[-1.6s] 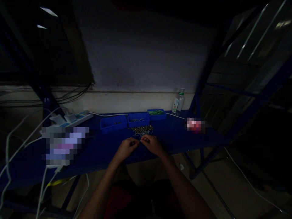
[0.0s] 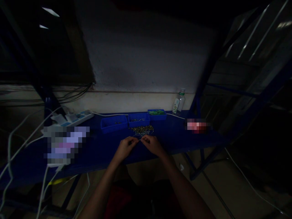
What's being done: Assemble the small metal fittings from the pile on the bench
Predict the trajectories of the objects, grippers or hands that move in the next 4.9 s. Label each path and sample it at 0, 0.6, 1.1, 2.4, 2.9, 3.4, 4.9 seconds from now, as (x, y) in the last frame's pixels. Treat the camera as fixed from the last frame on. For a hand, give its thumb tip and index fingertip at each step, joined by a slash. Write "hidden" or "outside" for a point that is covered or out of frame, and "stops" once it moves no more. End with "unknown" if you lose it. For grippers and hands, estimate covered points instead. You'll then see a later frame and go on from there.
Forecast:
small metal fitting: (140, 141) (139, 141) (140, 141) (134, 121) hidden hidden hidden
small metal fitting: hidden hidden hidden hidden hidden (150, 135) (138, 141)
left hand: (138, 141)/(139, 141) (137, 141)/(139, 141) (140, 144)/(141, 145) (135, 122)/(135, 119) (134, 141)/(136, 140) (134, 141)/(136, 140) (137, 143)/(139, 143)
right hand: (142, 140)/(141, 141) (141, 143)/(140, 143) (142, 142)/(139, 141) (146, 141)/(144, 139) (153, 135)/(151, 133) (152, 135)/(152, 136) (140, 143)/(138, 142)

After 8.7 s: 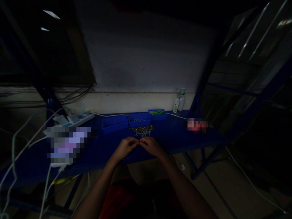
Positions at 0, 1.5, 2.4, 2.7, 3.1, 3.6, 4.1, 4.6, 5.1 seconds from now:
small metal fitting: (139, 142) (140, 142) (139, 140) (140, 141) (140, 142) (138, 139) (135, 117) hidden hidden
small metal fitting: hidden hidden hidden hidden hidden hidden hidden (146, 137) (140, 138)
left hand: (138, 143)/(140, 143) (140, 144)/(141, 142) (137, 142)/(139, 142) (138, 142)/(139, 142) (139, 143)/(140, 142) (136, 142)/(138, 141) (138, 117)/(137, 117) (136, 135)/(136, 136) (137, 139)/(139, 140)
right hand: (140, 143)/(139, 143) (140, 143)/(140, 146) (142, 140)/(141, 141) (143, 142)/(141, 142) (141, 144)/(140, 145) (147, 136)/(145, 136) (148, 137)/(147, 136) (147, 137)/(146, 137) (143, 139)/(142, 138)

